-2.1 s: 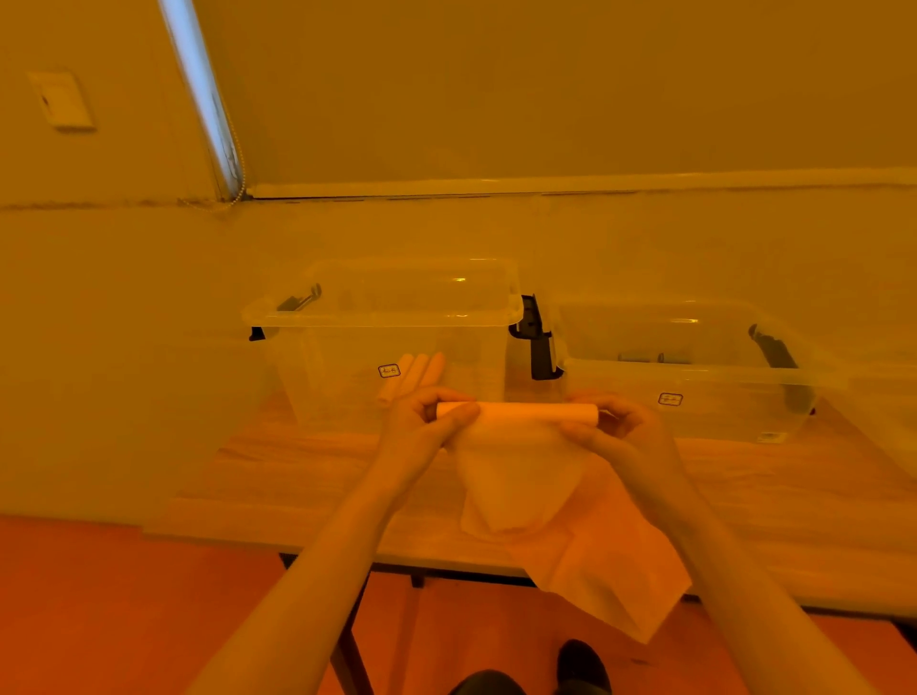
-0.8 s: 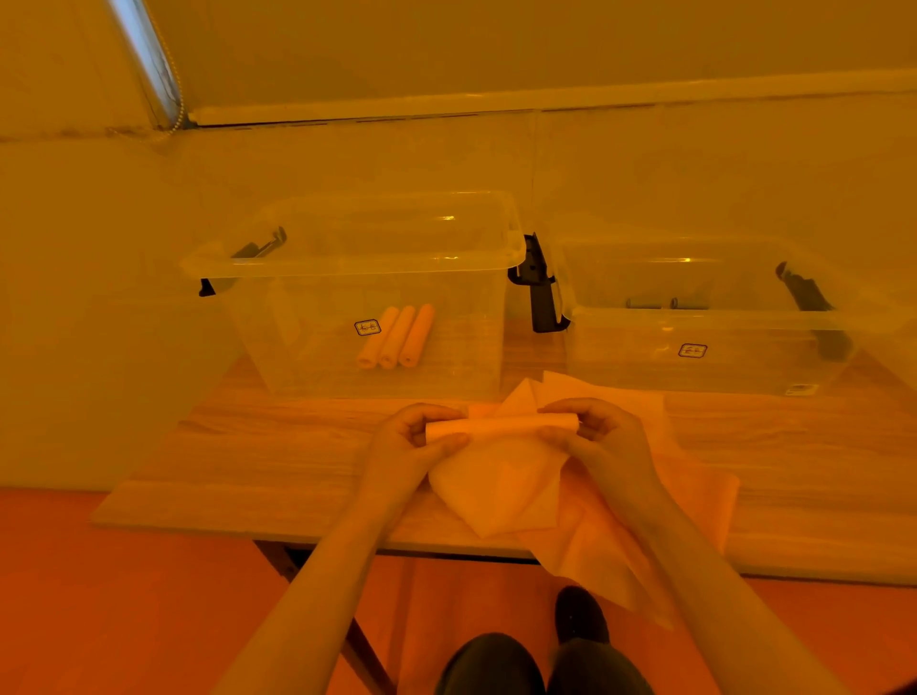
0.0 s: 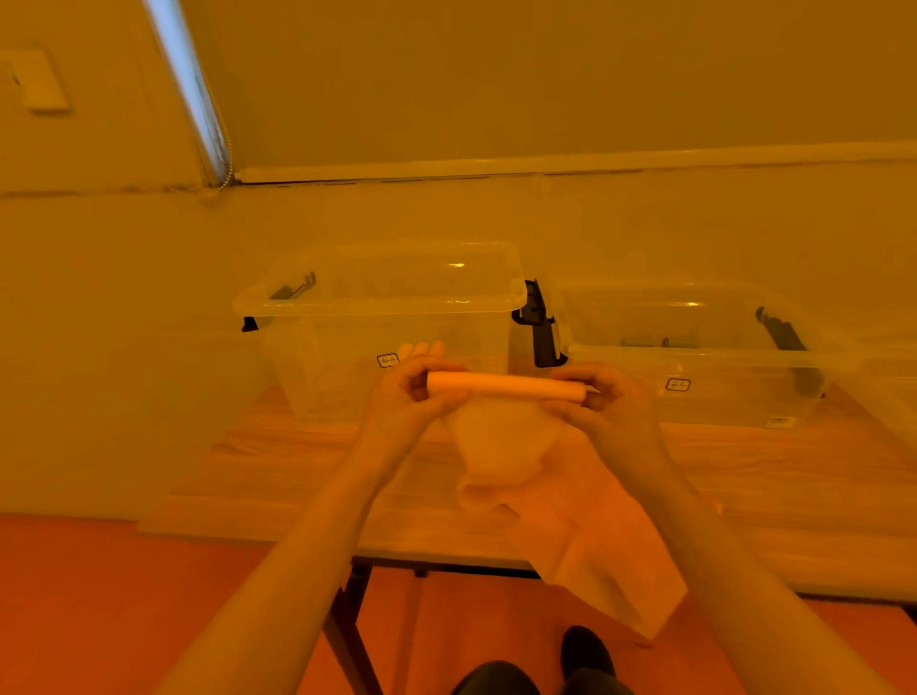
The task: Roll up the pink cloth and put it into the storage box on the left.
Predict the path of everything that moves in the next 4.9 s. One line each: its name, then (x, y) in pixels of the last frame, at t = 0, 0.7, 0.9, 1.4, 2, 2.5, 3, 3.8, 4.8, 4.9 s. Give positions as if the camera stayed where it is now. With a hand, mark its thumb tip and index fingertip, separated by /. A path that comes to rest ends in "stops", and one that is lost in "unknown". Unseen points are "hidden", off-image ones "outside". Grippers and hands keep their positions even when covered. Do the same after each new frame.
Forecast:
pink cloth: (506, 404) (566, 327) (566, 348) (551, 400) (527, 454) (530, 466) stops
left hand: (465, 391)/(467, 360) (509, 274)/(508, 255) (511, 297)/(511, 287) (507, 368)/(505, 355) (488, 446)/(484, 421) (494, 451)/(489, 433) (497, 455)/(493, 440) (495, 457)/(489, 435) stops
right hand: (547, 403)/(552, 373) (631, 288)/(634, 261) (629, 311)/(632, 294) (599, 372)/(599, 350) (557, 441)/(560, 421) (560, 445)/(563, 435) (562, 448)/(564, 440) (562, 458)/(566, 436) (566, 454)/(565, 430) (567, 447)/(563, 438)

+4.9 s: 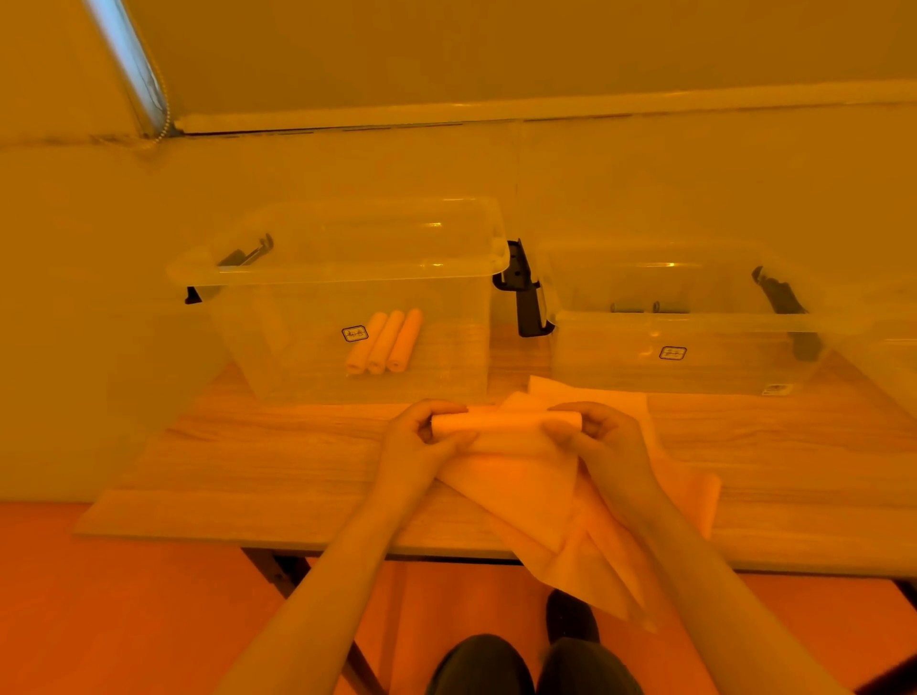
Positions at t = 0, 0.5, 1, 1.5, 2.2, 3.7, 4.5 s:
pink cloth: (509, 441) (510, 442) (504, 441) (505, 439) (508, 436) (537, 416) (535, 425)
left hand: (473, 433)/(464, 408) (472, 428)/(463, 405) (467, 422)/(455, 400) (468, 422)/(458, 402) (469, 424)/(459, 404) (482, 392)/(481, 370) (483, 402)/(482, 384)
right hand: (551, 420)/(546, 411) (550, 417)/(546, 413) (546, 421)/(538, 407) (550, 415)/(544, 408) (546, 429)/(551, 400) (573, 395)/(576, 386) (578, 392)/(581, 377)

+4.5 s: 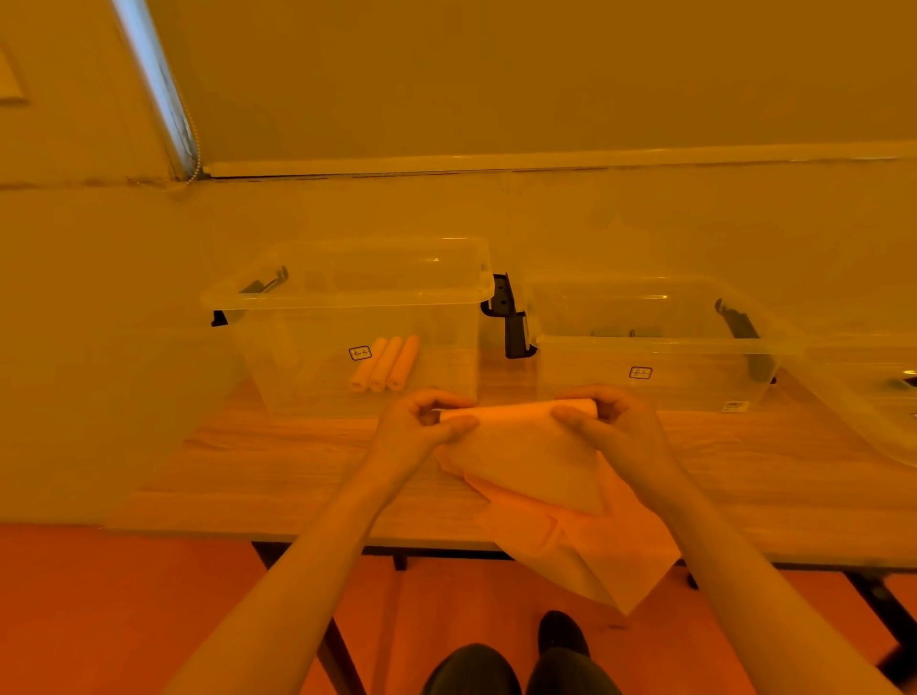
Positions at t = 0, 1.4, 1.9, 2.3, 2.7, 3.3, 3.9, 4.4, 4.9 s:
right hand: (555, 406)/(558, 393) (556, 408)/(555, 387) (556, 408)/(553, 398) (554, 411)/(550, 401) (548, 424)/(550, 398) (551, 415)/(545, 411) (543, 432)/(547, 400) (548, 425)/(548, 403) (551, 416)/(555, 400)

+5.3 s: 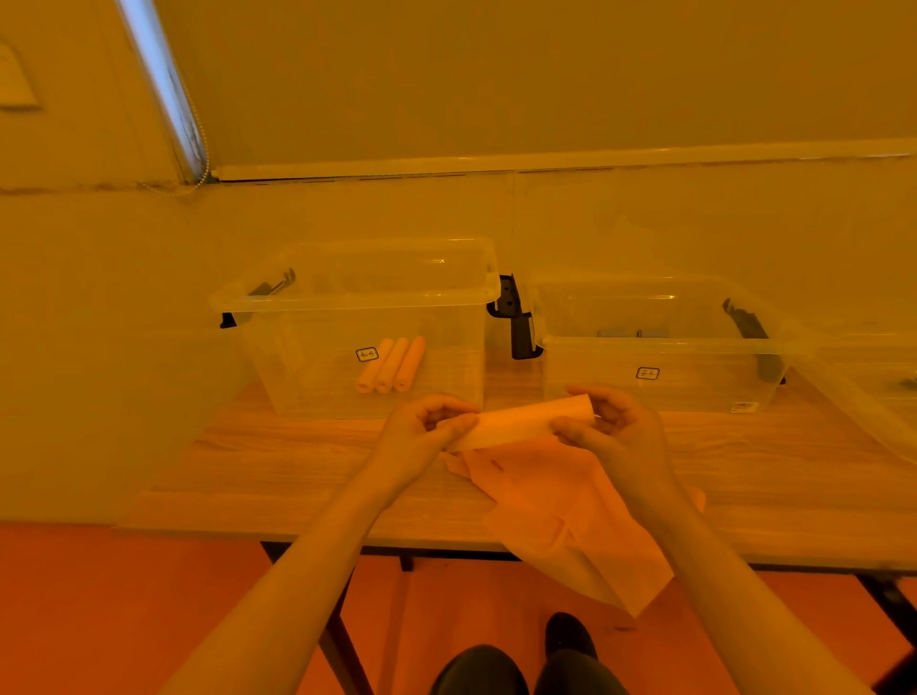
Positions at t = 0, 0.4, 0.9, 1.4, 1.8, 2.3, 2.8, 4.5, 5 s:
pink cloth: (519, 421) (516, 419) (504, 414) (498, 384) (482, 304) (442, 191) (422, 293) (427, 353) (434, 350)
left hand: (474, 416)/(480, 404) (480, 425)/(486, 406) (476, 433)/(485, 398) (470, 418)/(477, 386) (464, 333)/(469, 308) (434, 203)/(434, 183) (417, 262)/(420, 279) unknown
right hand: (553, 421)/(564, 385) (556, 413)/(563, 394) (543, 397)/(545, 382) (524, 373)/(542, 355) (486, 307)/(496, 262) (441, 188)/(443, 148) (431, 292)/(426, 268) (425, 323)/(407, 313) unknown

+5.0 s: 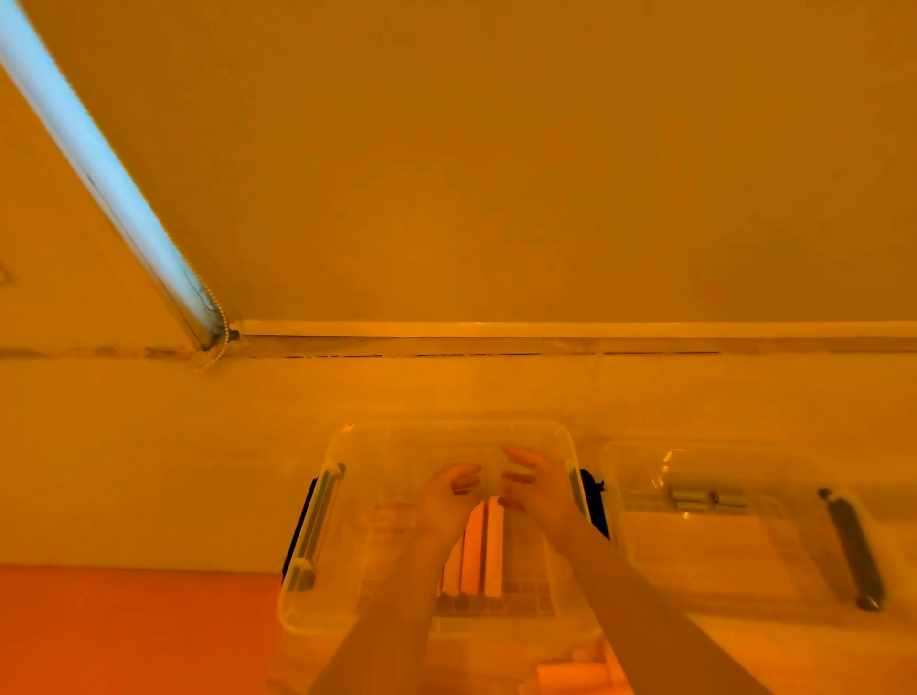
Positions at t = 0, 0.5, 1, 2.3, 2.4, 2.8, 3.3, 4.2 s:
pink cloth: (595, 685) (595, 685) (595, 685) (595, 685) (595, 685) outside outside outside

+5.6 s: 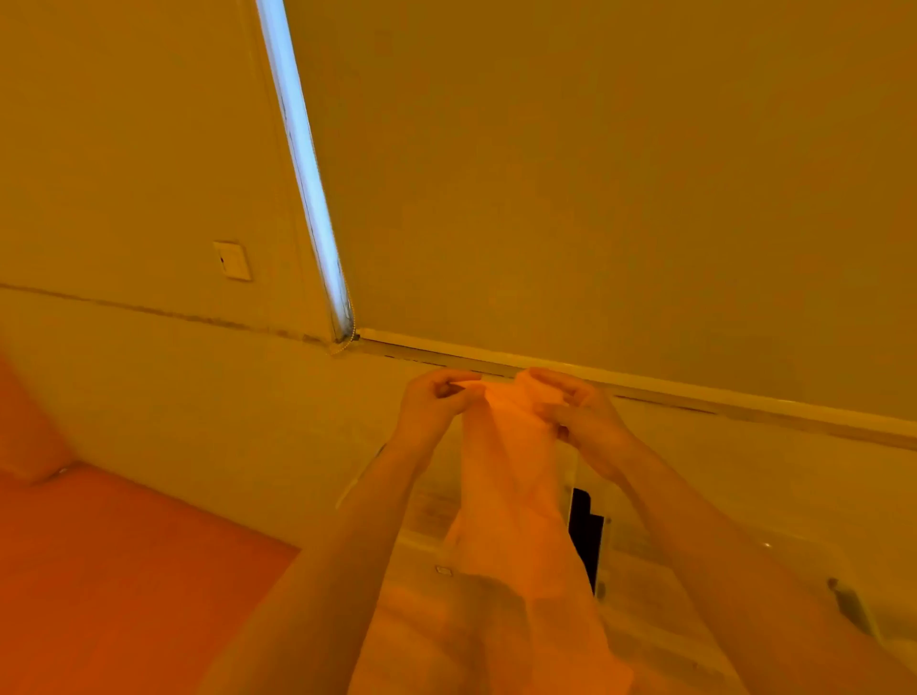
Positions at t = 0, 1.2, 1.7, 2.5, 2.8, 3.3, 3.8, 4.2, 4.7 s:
pink cloth: (516, 502) (511, 472) (514, 452) (503, 532) (506, 552) (506, 538) (496, 563) (491, 585) (491, 585)
left hand: (479, 390)/(479, 374) (471, 432)/(470, 412) (478, 383)/(477, 363) (462, 435)/(454, 411) (467, 467)/(455, 448) (468, 463)/(458, 445) (453, 488)/(448, 475) (441, 488)/(437, 467) (410, 581)/(412, 556)
right hand: (535, 407)/(529, 368) (521, 416)/(527, 373) (553, 379)/(564, 329) (543, 426)/(546, 373) (532, 452)/(535, 411) (525, 452)/(528, 421) (508, 480)/(505, 459) (502, 487)/(501, 465) (511, 624)/(512, 596)

